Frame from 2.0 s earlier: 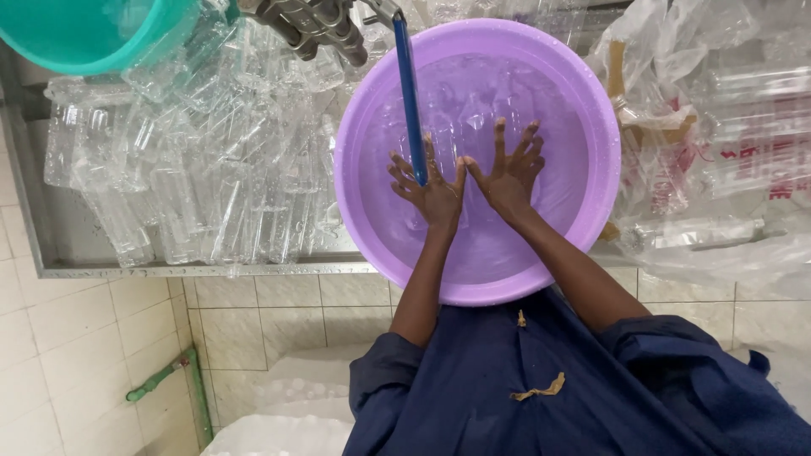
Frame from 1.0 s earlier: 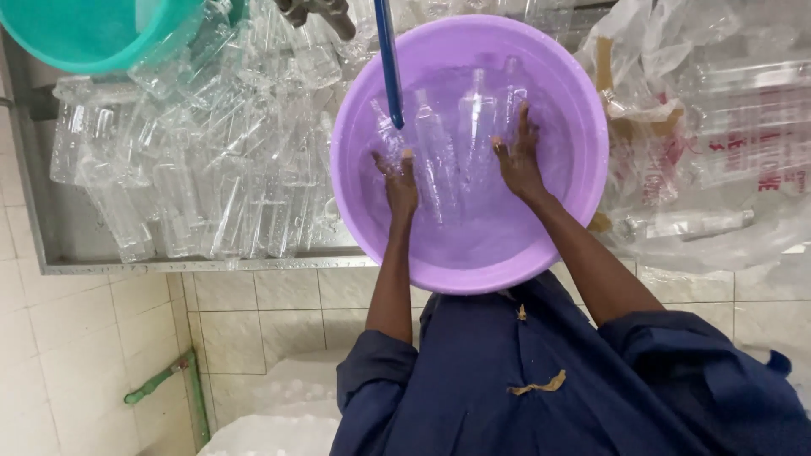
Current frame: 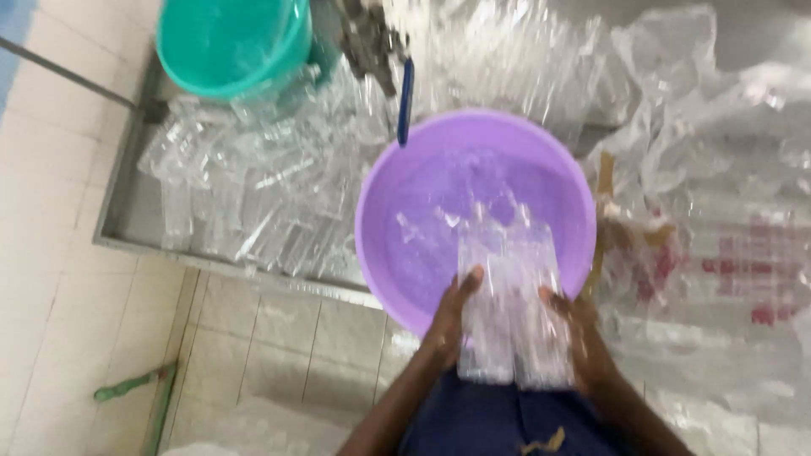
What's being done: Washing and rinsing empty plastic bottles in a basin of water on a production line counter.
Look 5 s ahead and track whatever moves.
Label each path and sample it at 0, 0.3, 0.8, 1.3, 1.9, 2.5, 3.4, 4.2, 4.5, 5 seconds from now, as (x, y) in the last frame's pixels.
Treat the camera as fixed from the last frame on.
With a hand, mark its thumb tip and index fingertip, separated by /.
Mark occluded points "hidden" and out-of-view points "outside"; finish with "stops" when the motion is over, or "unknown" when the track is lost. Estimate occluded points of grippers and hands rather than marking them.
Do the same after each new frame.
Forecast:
clear plastic bottle: (484, 298) (495, 345) (483, 317) (460, 282) (426, 265) (423, 260) (407, 260) (281, 206) (182, 87) hidden
clear plastic bottle: (535, 300) (549, 346) (536, 316) (504, 281) (469, 270) (483, 271) (462, 267) (320, 201) (225, 79) hidden
left hand: (462, 220)/(466, 224) (501, 303)/(508, 307) (479, 273)/(487, 274) (459, 271)/(477, 279) (397, 235)/(433, 231) (394, 224)/(425, 226) (388, 223)/(441, 252) (264, 206)/(291, 172) (144, 92)/(182, 88) (347, 184)/(361, 181)
right hand: (538, 234)/(516, 222) (556, 266)/(530, 259) (518, 276)/(512, 276) (525, 287)/(510, 297) (478, 257)/(458, 248) (496, 247)/(476, 261) (480, 241)/(432, 249) (327, 235)/(349, 190) (439, 269)/(474, 245) (490, 245)/(495, 205)

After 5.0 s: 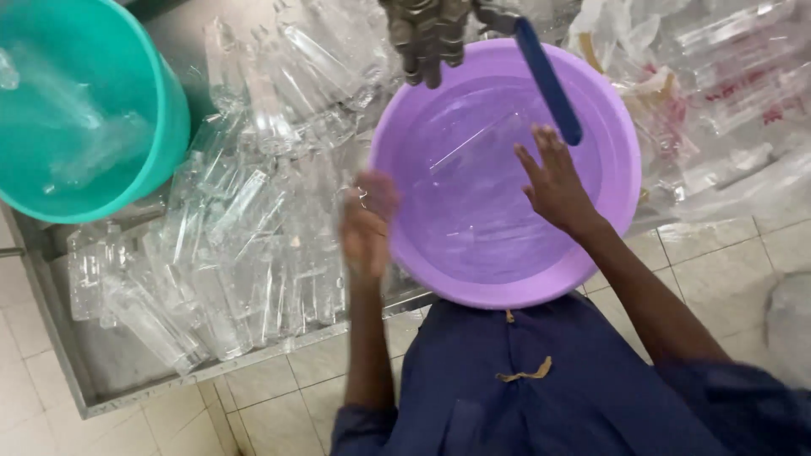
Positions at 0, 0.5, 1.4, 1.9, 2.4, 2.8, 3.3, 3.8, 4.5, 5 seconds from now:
clear plastic bottle: (494, 236) (526, 222) (520, 272) (542, 276) (533, 274) (534, 308) (512, 302) (485, 290) (438, 297) (426, 297)
clear plastic bottle: (479, 146) (487, 161) (552, 237) (564, 230) (563, 238) (569, 267) (548, 276) (546, 256) (506, 266) (510, 262)
left hand: (352, 206)/(362, 194) (500, 195)/(494, 206) (500, 219)/(494, 214) (531, 259)/(547, 260) (519, 249)/(532, 252) (511, 235)/(534, 240) (483, 248)/(509, 249) (447, 247)/(499, 233) (423, 247)/(470, 222) (412, 247)/(480, 224)
right hand: (522, 186)/(515, 145) (502, 195)/(503, 150) (553, 224)/(539, 220) (595, 274)/(563, 272) (577, 252)/(552, 270) (576, 248)/(553, 263) (554, 252)/(523, 259) (560, 246)/(539, 242) (534, 255)/(526, 217) (563, 249)/(538, 210)

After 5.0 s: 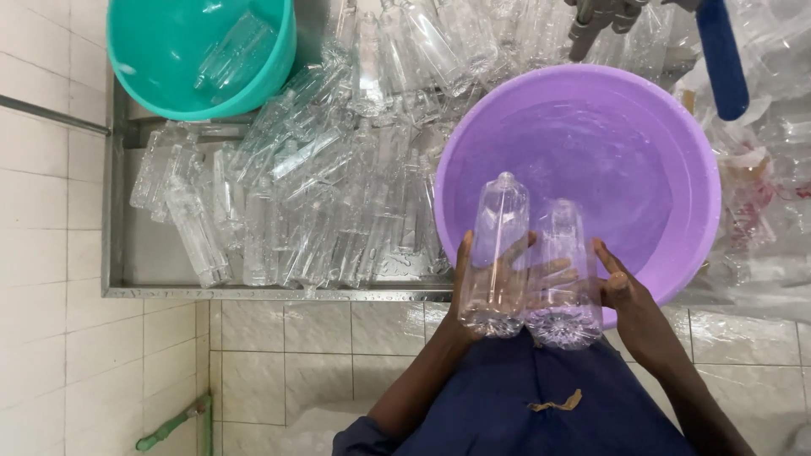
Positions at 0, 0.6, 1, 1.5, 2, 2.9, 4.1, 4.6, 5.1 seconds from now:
clear plastic bottle: (497, 257) (196, 102) (207, 51) hidden hidden hidden hidden hidden hidden
clear plastic bottle: (561, 275) (252, 101) (242, 29) hidden hidden hidden hidden hidden hidden
clear plastic bottle: hidden hidden hidden hidden (704, 188) outside (635, 246) (641, 264) (668, 277)
left hand: (467, 233)/(539, 234) (174, 113)/(174, 94) (155, 20)/(155, 32) (486, 200)/(493, 188) (728, 249)/(703, 233) outside (656, 286)/(739, 245) (662, 313)/(712, 248) (688, 325)/(705, 255)
right hand: (621, 275)/(598, 241) (602, 288)/(615, 270) (609, 296)/(602, 281) (645, 265)/(663, 250) (712, 228)/(750, 200) outside (761, 287)/(722, 304) (735, 307)/(707, 316) (744, 298)/(722, 322)

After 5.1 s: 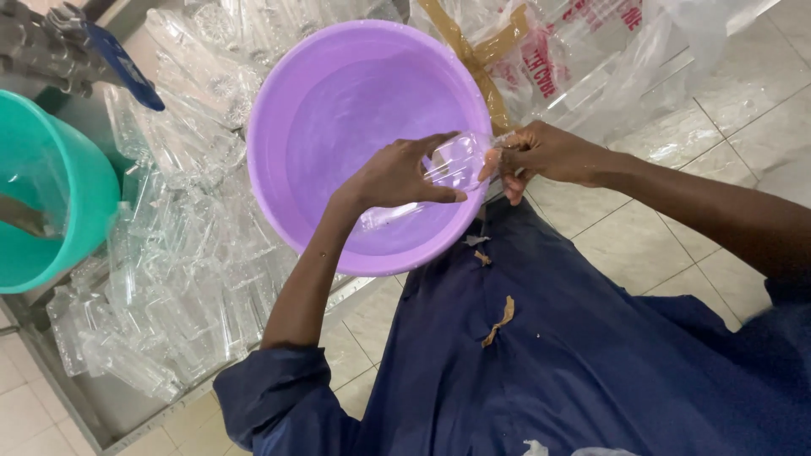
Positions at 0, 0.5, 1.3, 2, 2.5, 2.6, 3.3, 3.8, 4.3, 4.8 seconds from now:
clear plastic bottle: (437, 171) (441, 161) (421, 145) (345, 125) (345, 125) (345, 125) (311, 161) (305, 160) (309, 172) (320, 179)
clear plastic bottle: hidden hidden hidden hidden outside outside (348, 135) (346, 143) (342, 147) (349, 151)
clear plastic bottle: hidden hidden hidden hidden (568, 7) (565, 4) (378, 101) (372, 129) stops
clear plastic bottle: hidden hidden hidden hidden (605, 40) (617, 23) hidden hidden (394, 106) (400, 109)
left hand: (461, 201)/(459, 134) (462, 191)/(453, 131) (431, 167)/(416, 123) outside outside/(493, 11) (557, 7)/(491, 19) (360, 139)/(298, 148) (366, 150)/(300, 152) (367, 155)/(313, 148) (376, 162)/(331, 155)
right hand: (487, 154)/(491, 181) (482, 143)/(487, 164) (519, 86)/(507, 102) (591, 5)/(603, 20) (630, 31)/(587, 33) (642, 19)/(581, 28) (385, 106)/(389, 57) (353, 130)/(363, 103) (357, 140)/(375, 87) (376, 154)/(374, 107)

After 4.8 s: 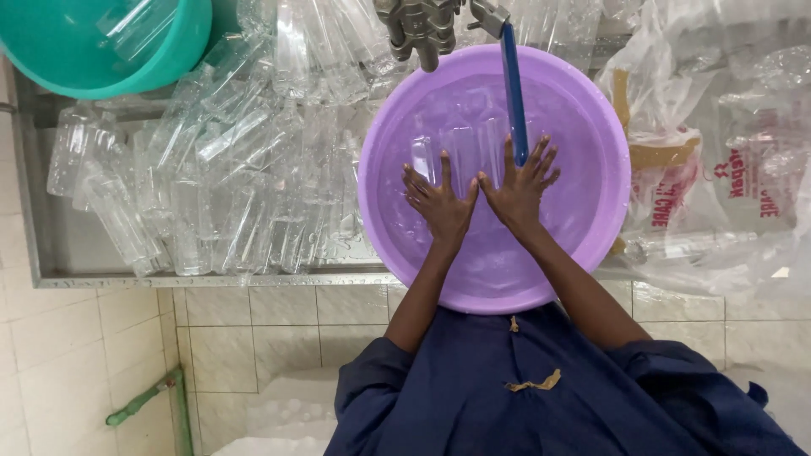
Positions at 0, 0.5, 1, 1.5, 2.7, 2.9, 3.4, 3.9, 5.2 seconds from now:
left hand: (475, 182)/(443, 153) (481, 180)/(445, 154) (483, 177)/(444, 151) (477, 176)/(441, 149) (481, 175)/(443, 148) (480, 177)/(444, 150) (473, 181)/(445, 150) (455, 170)/(447, 148) (484, 175)/(446, 148)

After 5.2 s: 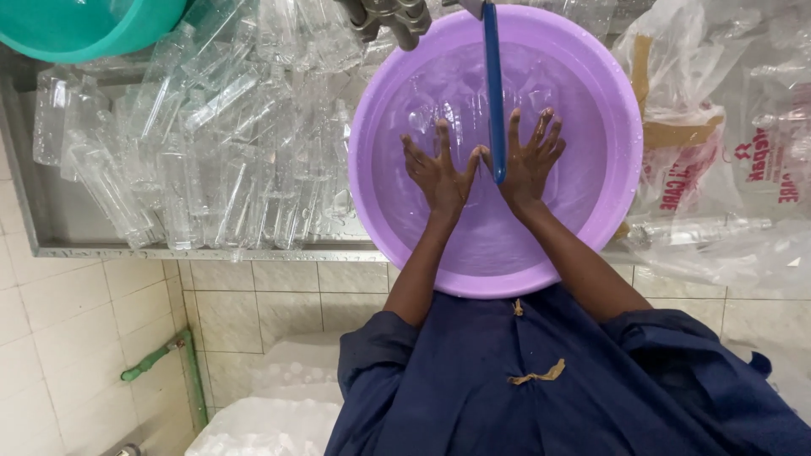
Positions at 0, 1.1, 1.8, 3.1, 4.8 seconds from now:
clear plastic bottle: (424, 142) (407, 137) (470, 206) (464, 266) (425, 227)
clear plastic bottle: (463, 137) (454, 122) hidden hidden hidden
clear plastic bottle: (502, 127) (494, 112) hidden hidden hidden
clear plastic bottle: (540, 127) (533, 117) (531, 208) (525, 286) (500, 234)
left hand: (481, 151)/(442, 122) (440, 142)/(389, 126) (466, 203)/(461, 188) (465, 211)/(483, 210) (395, 213)/(430, 181)
right hand: (477, 148)/(518, 111) (514, 139)/(571, 112) (559, 254)/(553, 206) (523, 242)/(501, 226) (528, 235)/(494, 215)

